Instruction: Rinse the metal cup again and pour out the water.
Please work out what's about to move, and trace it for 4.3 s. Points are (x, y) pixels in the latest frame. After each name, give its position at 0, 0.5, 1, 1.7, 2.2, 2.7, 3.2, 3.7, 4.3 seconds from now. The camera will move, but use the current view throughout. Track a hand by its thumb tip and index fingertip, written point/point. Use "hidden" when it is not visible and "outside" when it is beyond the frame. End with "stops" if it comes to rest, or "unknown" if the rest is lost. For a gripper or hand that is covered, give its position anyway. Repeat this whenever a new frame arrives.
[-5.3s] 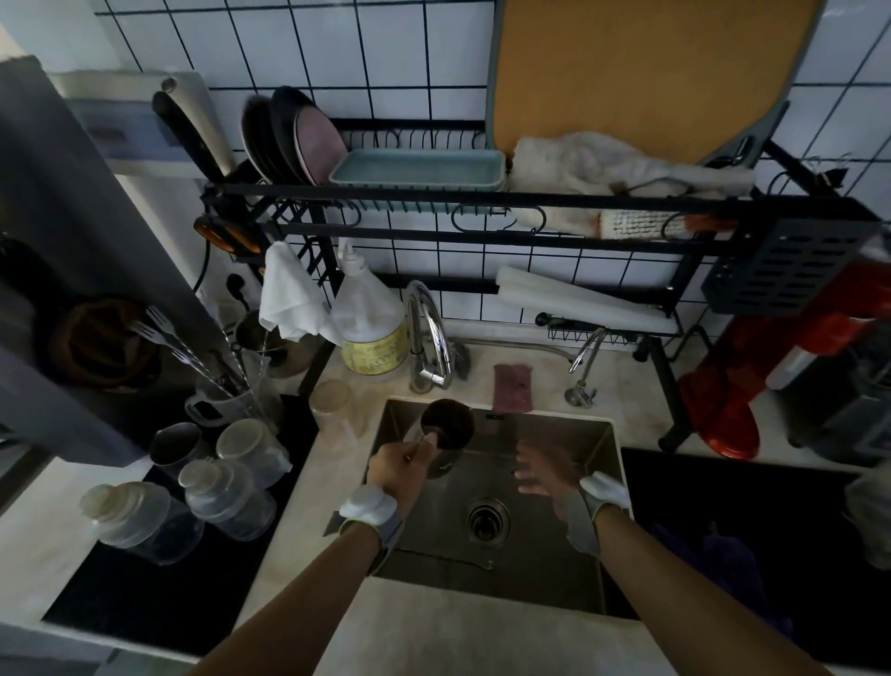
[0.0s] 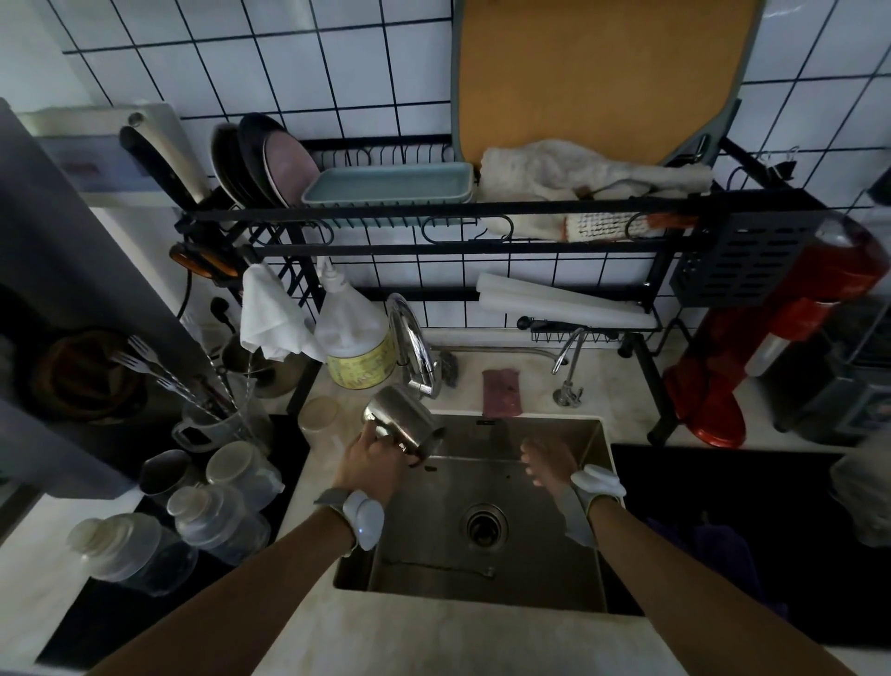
stainless steel cup with handle: hidden (426, 458) (448, 456) (450, 472) (434, 492) (392, 506) (331, 510) (321, 471) (335, 442)

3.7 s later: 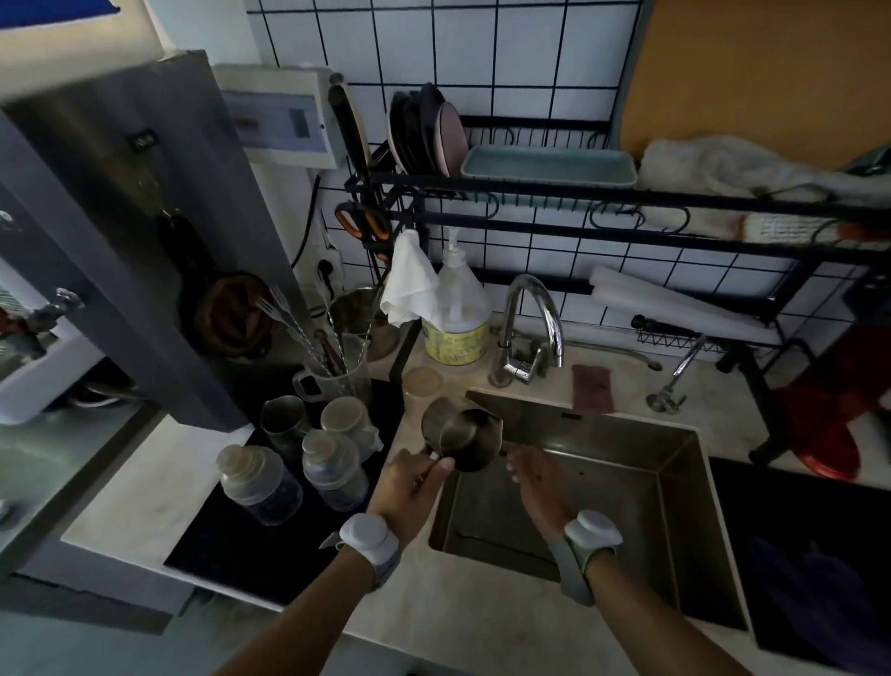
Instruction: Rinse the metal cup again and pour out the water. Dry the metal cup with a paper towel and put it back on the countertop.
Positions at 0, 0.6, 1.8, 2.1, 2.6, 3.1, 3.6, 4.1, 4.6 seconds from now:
stainless steel cup with handle: (462, 433) (476, 408) (368, 342) (380, 332) (377, 309) (371, 292) (378, 303) (377, 293) (379, 295)
white paper towel: (411, 282) (411, 282) (406, 275) (407, 278) (398, 267) (381, 282) (412, 278) (391, 253) (399, 269)
left hand: (446, 456)/(424, 488) (455, 432)/(449, 460) (340, 338)/(338, 355) (353, 326)/(347, 337) (370, 309)/(369, 332) (361, 289)/(365, 298) (359, 297)/(354, 319) (366, 284)/(362, 306) (361, 284)/(358, 311)
right hand: (515, 453)/(506, 456) (532, 465)/(523, 472) (392, 284)/(415, 277) (397, 288)/(408, 278) (397, 286)/(396, 290) (396, 307)/(386, 280) (415, 286)/(410, 307) (402, 271)/(398, 281) (412, 291)/(411, 266)

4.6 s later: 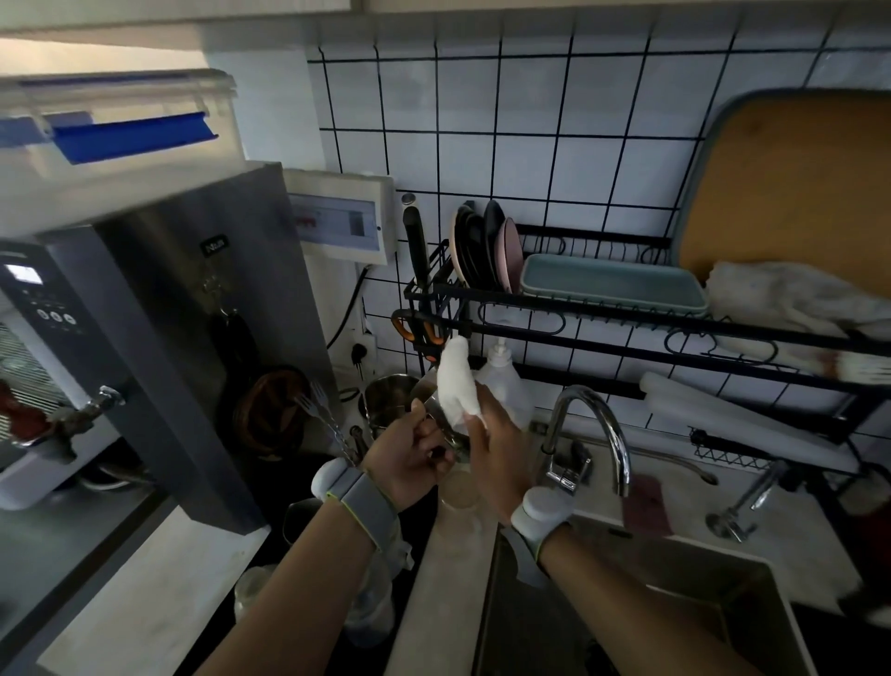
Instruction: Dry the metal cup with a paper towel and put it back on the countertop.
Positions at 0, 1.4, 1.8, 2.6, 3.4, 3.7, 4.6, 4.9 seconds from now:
stainless steel cup with handle: (439, 414) (516, 455) (512, 455) (502, 463) (397, 545) (379, 597) outside outside
white paper towel: (457, 382) (560, 420) (537, 424) (559, 465) (485, 472) (451, 495) (428, 504) (427, 518)
left hand: (418, 399)/(417, 433) (477, 437)/(479, 478) (479, 439)/(480, 487) (441, 450)/(435, 499) (368, 536)/(352, 587) (347, 592)/(330, 657) outside outside
right hand: (473, 410)/(471, 381) (564, 446)/(552, 423) (546, 451)/(537, 412) (562, 451)/(552, 461) (510, 446)/(499, 466) (475, 465)/(466, 487) (456, 467)/(445, 488) (452, 476)/(447, 496)

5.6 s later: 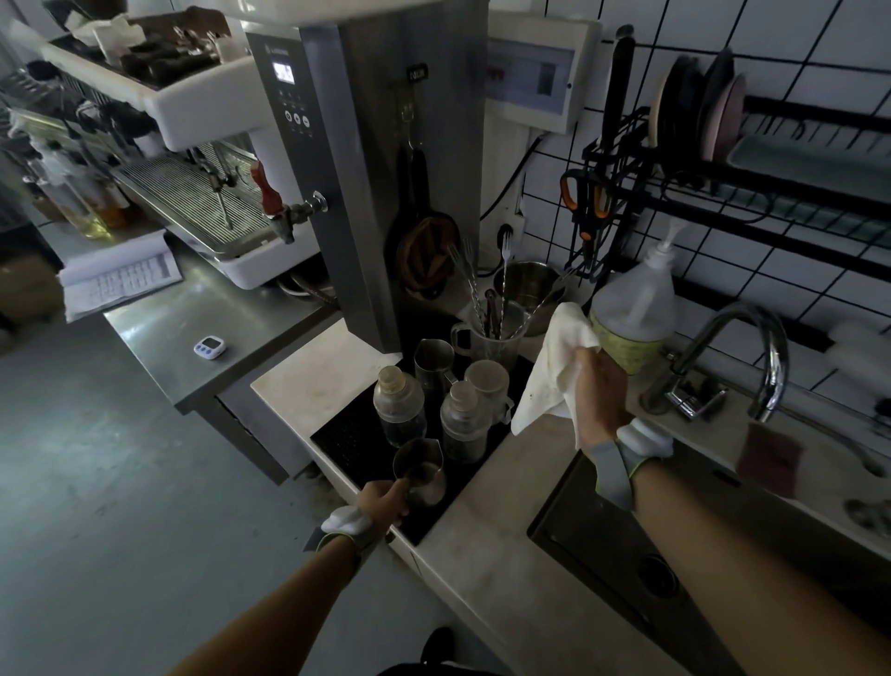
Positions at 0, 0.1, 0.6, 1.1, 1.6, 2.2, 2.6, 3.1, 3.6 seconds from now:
white paper towel: (554, 367) (554, 368) (573, 374) (617, 352) (599, 290) (617, 261) (628, 247) (614, 272) (606, 285)
left hand: (405, 480)/(408, 507) (406, 480)/(407, 502) (435, 397)/(424, 408) (619, 294)/(612, 290) (629, 244)/(625, 232) (618, 214)/(613, 213) (629, 199)/(611, 206) (617, 225)/(616, 228) (614, 241)/(619, 244)
right hand: (584, 349)/(570, 365) (585, 354)/(570, 367) (596, 357)/(585, 359) (624, 328)/(623, 292) (650, 240)/(651, 231) (663, 233)/(669, 229) (669, 231)/(672, 229) (641, 255)/(641, 253) (629, 267)/(622, 266)

